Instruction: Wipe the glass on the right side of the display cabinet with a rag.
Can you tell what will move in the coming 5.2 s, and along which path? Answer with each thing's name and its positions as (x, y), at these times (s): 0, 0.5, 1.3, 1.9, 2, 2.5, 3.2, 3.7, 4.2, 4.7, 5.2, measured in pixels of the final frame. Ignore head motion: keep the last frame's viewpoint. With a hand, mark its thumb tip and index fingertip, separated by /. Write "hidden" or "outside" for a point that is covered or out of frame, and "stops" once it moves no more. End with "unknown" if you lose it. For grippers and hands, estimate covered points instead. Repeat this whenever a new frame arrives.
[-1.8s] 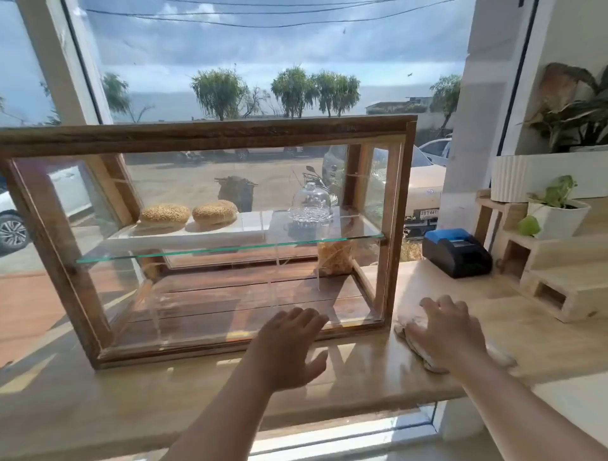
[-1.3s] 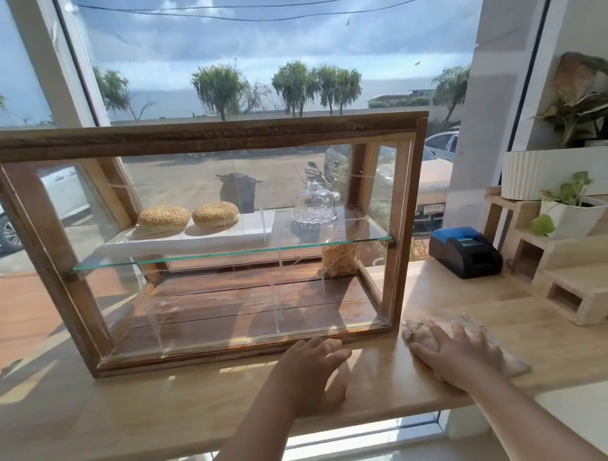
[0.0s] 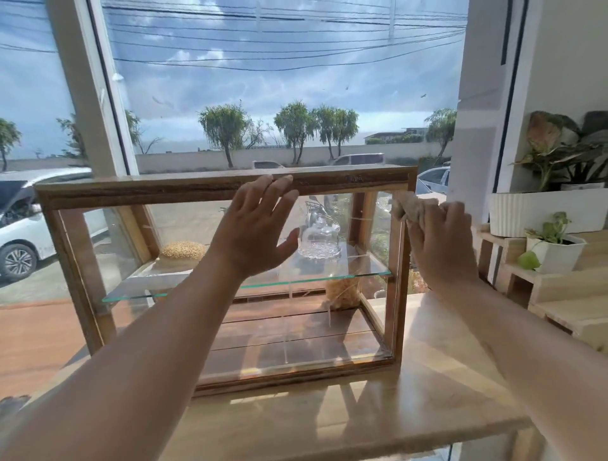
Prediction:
beige cloth rag: (420, 211) (385, 190) (359, 197) (340, 200) (320, 204) (308, 205) (296, 207) (299, 204) (297, 203) (319, 211) (344, 208)
left hand: (294, 225)/(289, 192) (267, 191)/(245, 171) (270, 187)/(244, 167) (254, 193)/(247, 157) (254, 191)/(248, 154) (249, 205)/(252, 159) (245, 203)/(243, 159) (248, 201)/(246, 156) stops
right hand: (412, 219)/(427, 212) (373, 202)/(380, 185) (352, 204)/(355, 194) (337, 211)/(338, 200) (314, 213)/(311, 202) (301, 216)/(297, 199) (291, 220)/(286, 205) (296, 215)/(293, 202) (294, 214)/(287, 203) (320, 217)/(316, 201) (341, 221)/(325, 206)

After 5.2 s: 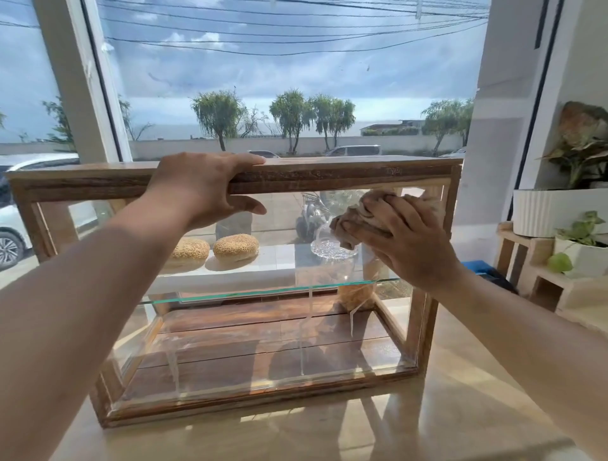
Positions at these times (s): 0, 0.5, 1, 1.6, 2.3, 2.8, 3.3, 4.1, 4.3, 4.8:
beige cloth rag: (380, 217) (383, 222) (319, 230) (398, 226) (319, 214) (407, 208) (407, 245) (306, 287) (316, 284) (397, 279)
right hand: (369, 230)/(353, 213) (362, 234)/(374, 208) (312, 246)/(290, 226) (370, 240)/(377, 208) (308, 226)/(289, 205) (399, 219)/(391, 192) (393, 256)/(394, 229) (308, 302)/(280, 280) (326, 299)/(292, 281) (392, 301)/(373, 272)

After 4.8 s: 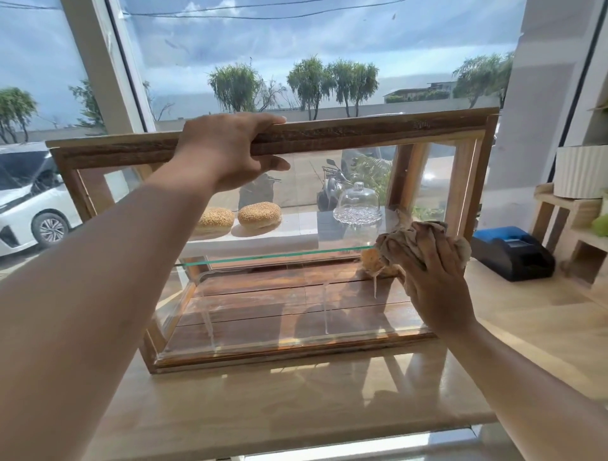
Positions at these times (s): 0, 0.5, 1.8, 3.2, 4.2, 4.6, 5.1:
beige cloth rag: (420, 243) (357, 260) (380, 289) (395, 335) (381, 330) (327, 341) (386, 329)
right hand: (414, 266)/(395, 237) (356, 274)/(330, 252) (385, 304)/(354, 280) (405, 357)/(401, 340) (392, 335)/(370, 327) (342, 350)/(322, 344) (402, 336)/(379, 327)

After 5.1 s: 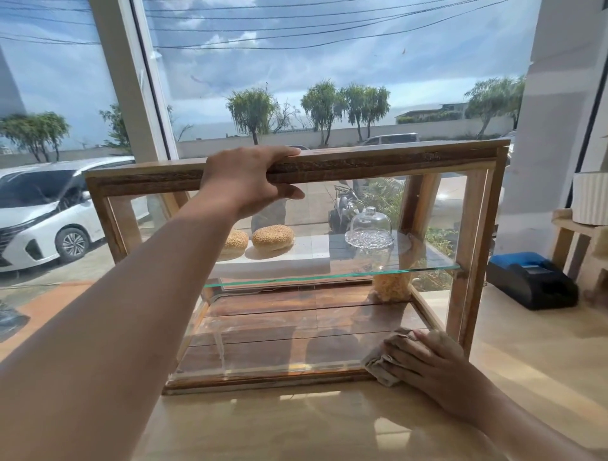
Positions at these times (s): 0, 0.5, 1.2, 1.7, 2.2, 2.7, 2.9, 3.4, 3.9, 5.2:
beige cloth rag: (397, 355) (398, 297) (393, 191) (386, 278) (385, 335) (364, 189) (354, 194) (331, 350) (329, 219) (422, 348)
right hand: (414, 364)/(391, 353) (426, 300)/(389, 290) (416, 196)/(389, 183) (397, 290)/(372, 276) (404, 336)/(375, 332) (381, 187)/(348, 181) (365, 217)/(336, 192) (336, 352)/(317, 348) (344, 229)/(320, 219) (448, 353)/(426, 347)

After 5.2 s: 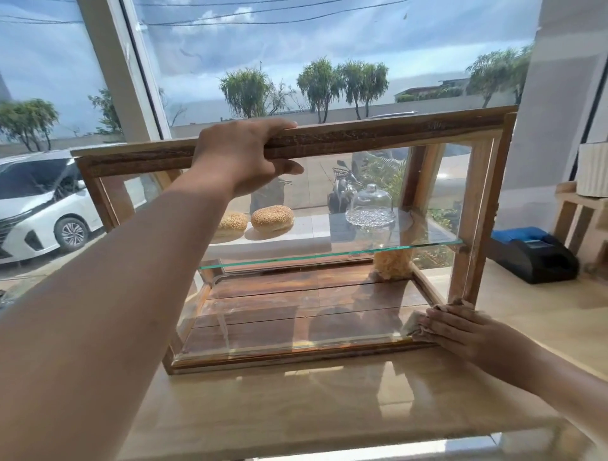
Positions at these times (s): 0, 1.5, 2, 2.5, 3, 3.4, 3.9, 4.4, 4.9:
beige cloth rag: (427, 323) (318, 173) (342, 308) (379, 327) (338, 189) (384, 173) (377, 304) (425, 325) (444, 326)
left hand: (307, 163)/(295, 119) (292, 163)/(288, 117) (301, 168)/(290, 122) (297, 166)/(287, 120) (301, 170)/(289, 122) (300, 169)/(291, 119) (301, 170)/(289, 123) (304, 166)/(290, 121) (306, 166)/(290, 122)
right hand: (454, 328)/(432, 323) (343, 174)/(323, 171) (347, 314)/(328, 312) (403, 335)/(372, 334) (376, 185)/(341, 189) (412, 189)/(387, 176) (399, 316)/(372, 306) (441, 348)/(430, 334) (450, 356)/(451, 348)

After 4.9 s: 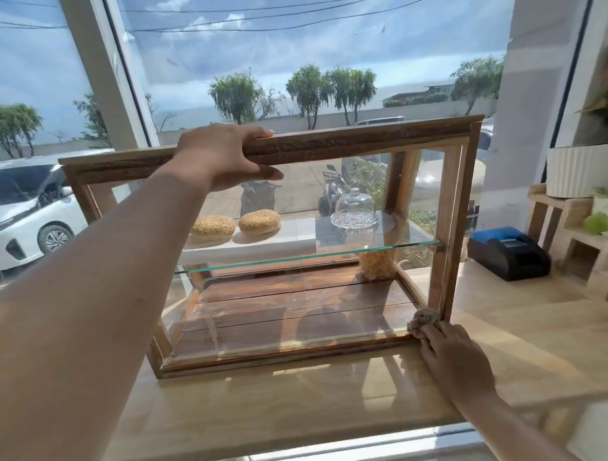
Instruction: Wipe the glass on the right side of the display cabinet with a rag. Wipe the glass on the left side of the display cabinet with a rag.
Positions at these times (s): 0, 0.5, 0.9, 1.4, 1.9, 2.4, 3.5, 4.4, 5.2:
beige cloth rag: (424, 323) (441, 179) (328, 190) (309, 281) (318, 348) (338, 396) (297, 384) (260, 226) (169, 198)
left hand: (288, 172)/(273, 130) (287, 172)/(272, 129) (291, 171)/(280, 126) (266, 166)/(253, 131) (253, 207)/(242, 174) (329, 372)/(323, 337) (310, 408)/(303, 364) (264, 256)/(263, 216) (189, 206)/(169, 199)
right hand: (430, 351)/(430, 343) (447, 196)/(452, 182) (340, 205)/(335, 197) (304, 292)/(288, 284) (308, 375)/(291, 352) (362, 345)/(364, 355) (331, 370)/(333, 362) (280, 159)/(287, 132) (268, 168)/(285, 129)

